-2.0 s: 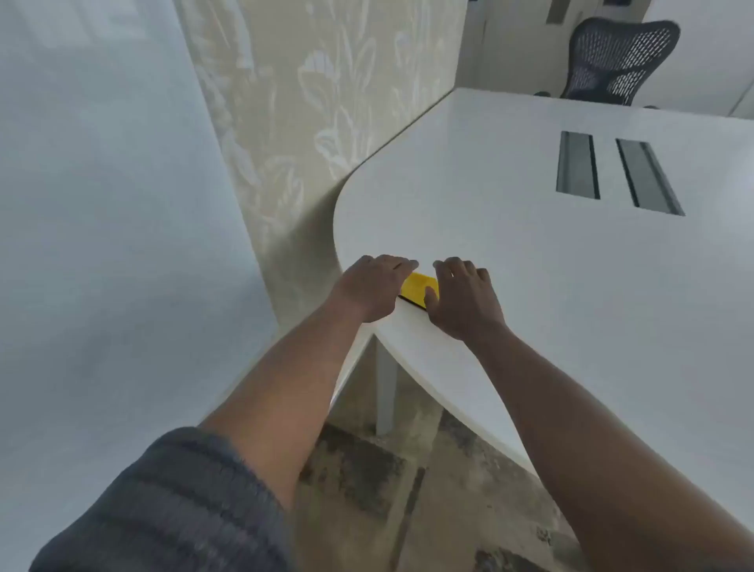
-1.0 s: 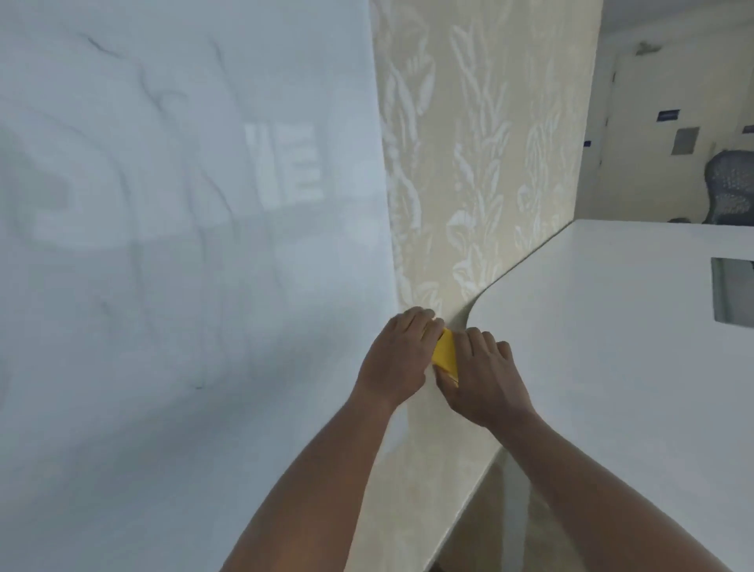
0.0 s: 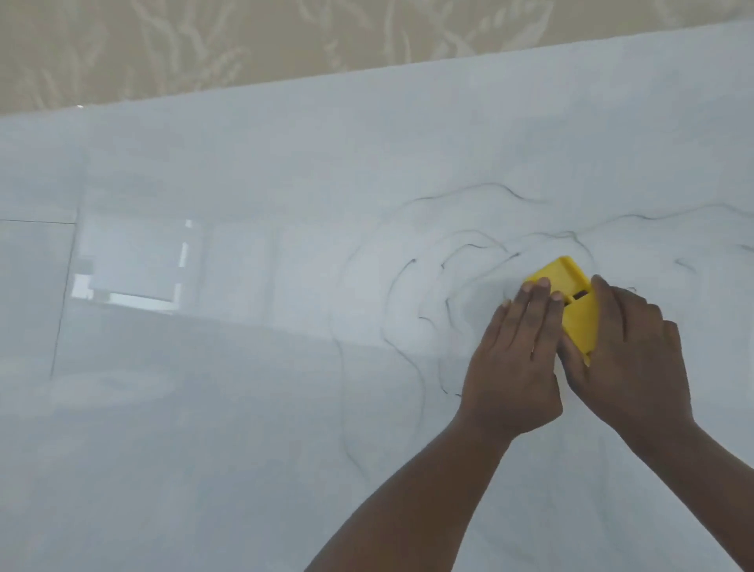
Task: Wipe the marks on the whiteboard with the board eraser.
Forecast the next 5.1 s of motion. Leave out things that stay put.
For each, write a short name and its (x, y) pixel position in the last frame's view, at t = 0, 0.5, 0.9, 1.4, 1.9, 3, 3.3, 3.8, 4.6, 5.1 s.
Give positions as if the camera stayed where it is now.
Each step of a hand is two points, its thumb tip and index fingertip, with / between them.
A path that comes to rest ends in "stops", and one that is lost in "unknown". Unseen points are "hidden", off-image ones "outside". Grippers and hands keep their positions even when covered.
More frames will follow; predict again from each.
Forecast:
yellow board eraser: (574, 302) (435, 258) (352, 263) (365, 240) (390, 228) (471, 429) (352, 454) (523, 497) (534, 464) (420, 305)
left hand: (534, 357)/(544, 295) (341, 338)/(330, 298) (321, 339)/(306, 299) (320, 347)/(304, 304) (309, 345)/(305, 305) (302, 353)/(294, 314) (339, 340)/(328, 296) (355, 336)/(341, 293) (356, 363)/(347, 320) (357, 356)/(351, 311)
right hand: (563, 324)/(609, 282) (434, 277)/(459, 240) (349, 271)/(370, 240) (364, 249)/(384, 219) (386, 235)/(412, 205) (461, 428)/(503, 415) (346, 460)/(366, 432) (503, 490)/(557, 495) (516, 453)/(569, 466) (414, 310)/(443, 284)

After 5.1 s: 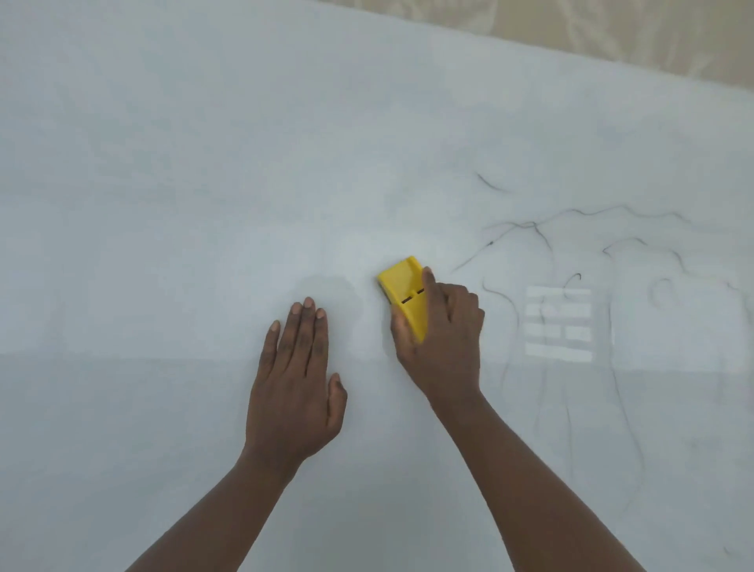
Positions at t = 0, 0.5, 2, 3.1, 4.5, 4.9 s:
yellow board eraser: (411, 298) (517, 197) (493, 337) (609, 200) (548, 538) (719, 557)
left hand: (327, 372)/(312, 313) (340, 325)/(314, 270) (403, 326)/(390, 272) (457, 314)/(440, 267) (494, 437)/(484, 382) (496, 434)/(480, 381)
right hand: (402, 306)/(432, 273) (504, 201)/(540, 185) (480, 343)/(511, 314) (597, 202)/(631, 186) (530, 538)/(575, 518) (696, 549)/(738, 556)

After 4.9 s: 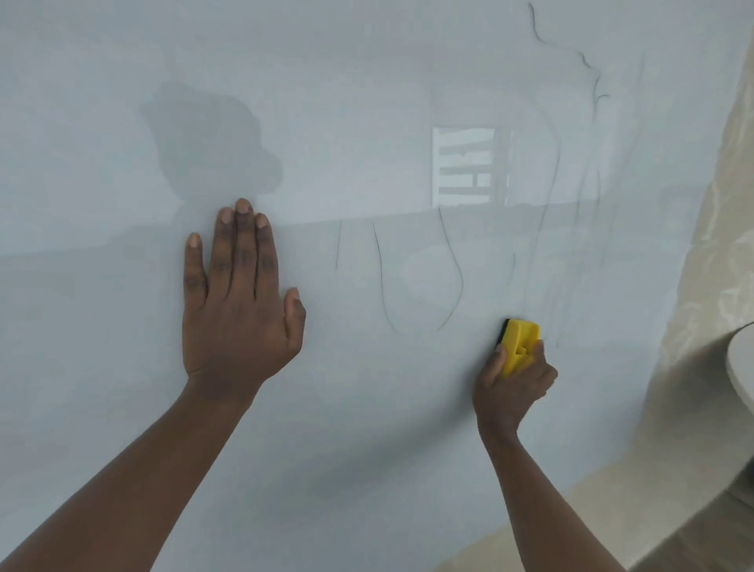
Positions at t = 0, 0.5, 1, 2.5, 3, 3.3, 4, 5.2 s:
yellow board eraser: (517, 349) (344, 319) (426, 241) outside outside outside (590, 305) (609, 299)
left hand: (282, 280)/(247, 214) (281, 280)/(246, 213) (279, 283)/(249, 215) (368, 68)/outside (367, 71)/outside (373, 82)/outside (398, 107)/(365, 16) (413, 225)/(390, 164)
right hand: (500, 348)/(533, 345) (329, 325)/(363, 287) (407, 243)/(451, 222) outside/(644, 7) outside outside (593, 289)/(609, 308) (597, 292)/(626, 292)

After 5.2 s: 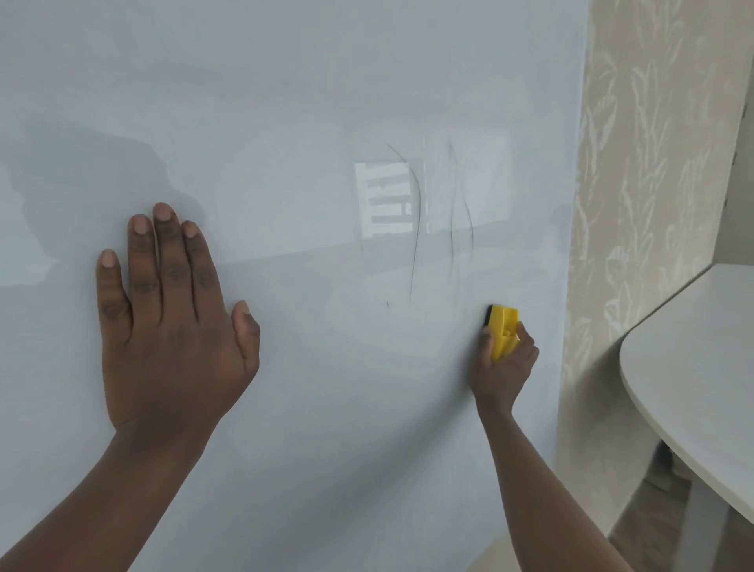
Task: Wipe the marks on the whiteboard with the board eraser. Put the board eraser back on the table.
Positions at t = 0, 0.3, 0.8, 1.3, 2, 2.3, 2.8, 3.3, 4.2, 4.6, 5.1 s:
yellow board eraser: (502, 335) (374, 366) (493, 288) (335, 256) (437, 134) (302, 111) (480, 158) (314, 206) (280, 264) (514, 276) (742, 354)
left hand: (230, 292)/(174, 217) (231, 292)/(173, 219) (251, 257)/(205, 177) (251, 224)/(206, 143) (252, 223)/(207, 140) (249, 226)/(199, 149) (252, 225)/(205, 153) (279, 243)/(239, 201) (210, 294)/(169, 250) (467, 300)/(437, 262) (694, 360)/(675, 332)
right hand: (488, 330)/(517, 325) (354, 377)/(392, 339) (475, 284)/(506, 283) (314, 264)/(355, 219) (420, 135)/(460, 118) (282, 118)/(323, 67) (462, 161)/(498, 139) (315, 235)/(295, 162) (354, 276)/(339, 220) (571, 293)/(554, 251) outside

